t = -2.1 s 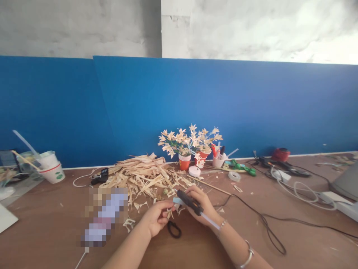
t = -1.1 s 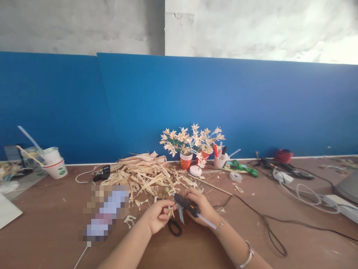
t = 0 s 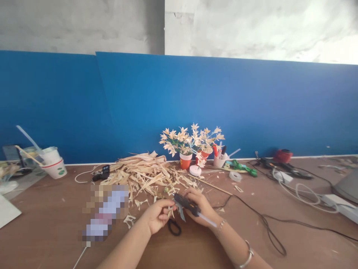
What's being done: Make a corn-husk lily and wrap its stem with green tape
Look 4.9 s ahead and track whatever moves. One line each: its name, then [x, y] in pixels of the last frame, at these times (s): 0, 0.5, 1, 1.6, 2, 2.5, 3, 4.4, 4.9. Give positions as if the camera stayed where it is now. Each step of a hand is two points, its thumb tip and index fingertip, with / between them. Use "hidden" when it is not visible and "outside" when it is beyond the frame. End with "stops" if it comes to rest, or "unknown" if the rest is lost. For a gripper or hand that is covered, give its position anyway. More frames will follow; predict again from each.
black hot glue gun: [187, 204] [187, 204] [210, 183] [224, 189] [227, 193] stops
corn-husk lily with pale green tape strip: [175, 209] [175, 209] [175, 208] [176, 207] [176, 206] [175, 204] [174, 205] [179, 208] [182, 202]
left hand: [173, 204]/[173, 203] [175, 205]/[173, 203] [175, 204]/[173, 203] [176, 205]/[173, 204] [177, 205]/[175, 204] [177, 202]/[175, 204] [174, 208]/[177, 211] [176, 214]/[177, 219] [178, 210]/[182, 211]
right hand: [189, 209]/[186, 207] [187, 208]/[185, 208] [201, 187]/[202, 187] [229, 195]/[229, 189] [183, 203]/[180, 204] [186, 206]/[179, 205] [182, 205]/[177, 206] [183, 206]/[176, 208] [183, 206]/[184, 211]

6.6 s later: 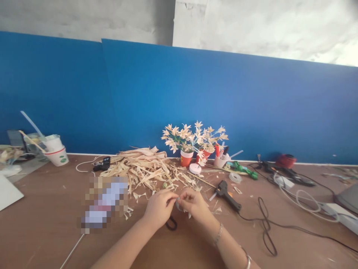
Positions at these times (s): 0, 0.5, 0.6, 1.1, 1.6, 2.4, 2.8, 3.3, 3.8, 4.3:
corn-husk lily with pale green tape strip: [178, 203] [177, 204] [177, 203] [176, 206] [175, 201] [172, 201] [159, 180] [159, 177] [157, 179] [163, 181]
black-handled scissors: [171, 223] [171, 223] [171, 223] [171, 223] [171, 223] [171, 223] [171, 223] [168, 210] [178, 203] [178, 203]
left hand: [173, 199]/[179, 200] [171, 201]/[176, 201] [172, 201]/[177, 202] [175, 202]/[177, 204] [177, 196]/[177, 199] [175, 194]/[173, 197] [158, 178]/[157, 181] [159, 179]/[160, 176] [159, 180]/[158, 176] [162, 182]/[162, 178]
right hand: [178, 201]/[180, 203] [178, 200]/[179, 205] [179, 200]/[179, 205] [177, 201]/[179, 206] [175, 203]/[179, 208] [179, 196]/[181, 200] [187, 195]/[182, 184] [177, 216]/[172, 210] [185, 209]/[177, 203] [183, 209]/[179, 204]

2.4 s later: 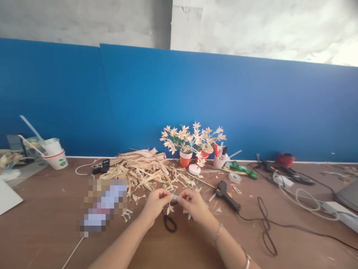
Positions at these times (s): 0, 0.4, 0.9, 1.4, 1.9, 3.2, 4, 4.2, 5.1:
corn-husk lily with pale green tape strip: [172, 203] [158, 182] [158, 178] [156, 180] [162, 183] [174, 199] stops
black-handled scissors: [169, 220] [169, 220] [167, 211] [178, 205] [178, 204] [175, 216] stops
left hand: [175, 195]/[172, 199] [157, 179]/[156, 182] [159, 180]/[159, 178] [158, 182]/[157, 178] [161, 184]/[162, 180] [176, 198]/[174, 189] [176, 201]/[174, 190] [174, 202]/[175, 192] [172, 199]/[174, 200]
right hand: [178, 197]/[180, 201] [186, 196]/[181, 185] [177, 218]/[171, 212] [185, 210]/[177, 205] [183, 211]/[178, 205] [177, 194]/[179, 198] stops

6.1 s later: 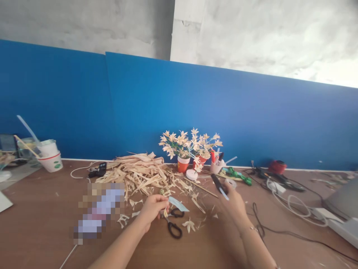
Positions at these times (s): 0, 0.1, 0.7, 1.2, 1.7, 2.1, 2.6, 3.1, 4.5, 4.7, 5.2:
black hot glue gun: [219, 185] [210, 188] [182, 208] [182, 208] [182, 207] [182, 208] [182, 207] [182, 207] [190, 199] [193, 203] [218, 200]
corn-husk lily with pale green tape strip: [171, 205] [171, 205] [168, 205] [168, 205] [168, 205] [167, 206] [167, 206] [167, 206] [172, 205] [167, 197] [170, 203]
left hand: [170, 202]/[169, 203] [169, 203]/[169, 203] [167, 203]/[169, 205] [167, 204]/[170, 206] [166, 204]/[169, 206] [167, 204]/[169, 205] [166, 204]/[170, 205] [166, 204]/[170, 205] [168, 203]/[170, 204] [165, 196]/[166, 198] [171, 200]/[170, 201]
right hand: [218, 192]/[218, 188] [207, 193]/[207, 191] [188, 214]/[187, 213] [188, 214]/[187, 213] [189, 213]/[187, 212] [188, 214]/[188, 213] [189, 214]/[187, 213] [189, 213]/[188, 213] [191, 208]/[191, 206] [198, 209]/[197, 202] [230, 207]/[225, 198]

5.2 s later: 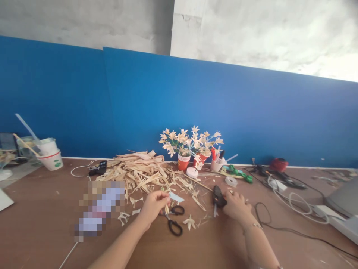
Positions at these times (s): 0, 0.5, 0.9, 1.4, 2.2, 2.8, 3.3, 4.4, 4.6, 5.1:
corn-husk lily with pale green tape strip: [171, 200] [170, 204] [171, 204] [170, 205] [170, 203] [172, 206] [170, 206] [170, 212] stops
left hand: [171, 198]/[170, 198] [171, 201]/[172, 202] [169, 200]/[173, 200] [168, 201]/[170, 202] [168, 202]/[168, 205] [171, 205]/[171, 204] [173, 204]/[172, 203] [174, 205]/[172, 209] stops
right hand: [230, 204]/[225, 195] [172, 199]/[172, 197] [171, 197]/[173, 202] [170, 198]/[172, 203] [169, 199]/[172, 203] [173, 197]/[173, 202] [172, 198]/[173, 200] [172, 198]/[173, 202] [172, 199]/[174, 203] [175, 195]/[171, 200]

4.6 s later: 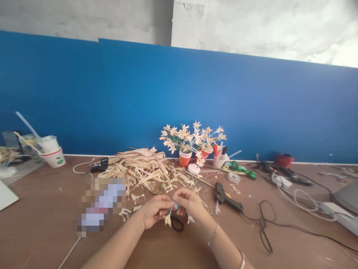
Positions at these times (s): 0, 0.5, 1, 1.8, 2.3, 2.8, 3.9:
corn-husk lily with pale green tape strip: [171, 211] [172, 209] [173, 208] [167, 192] [166, 188] [163, 182] [165, 188]
black-handled scissors: [176, 221] [176, 221] [176, 221] [174, 214] [169, 218] [176, 203] [172, 203]
left hand: [175, 204]/[173, 207] [176, 202]/[171, 205] [176, 200]/[175, 207] [168, 190]/[166, 192] [165, 187]/[164, 188] [161, 182]/[160, 183] [164, 188]/[164, 187]
right hand: [173, 196]/[175, 200] [176, 192]/[173, 197] [175, 194]/[175, 198] [178, 210]/[176, 209] [173, 221]/[173, 213] [182, 211]/[177, 204] [168, 210]/[166, 200]

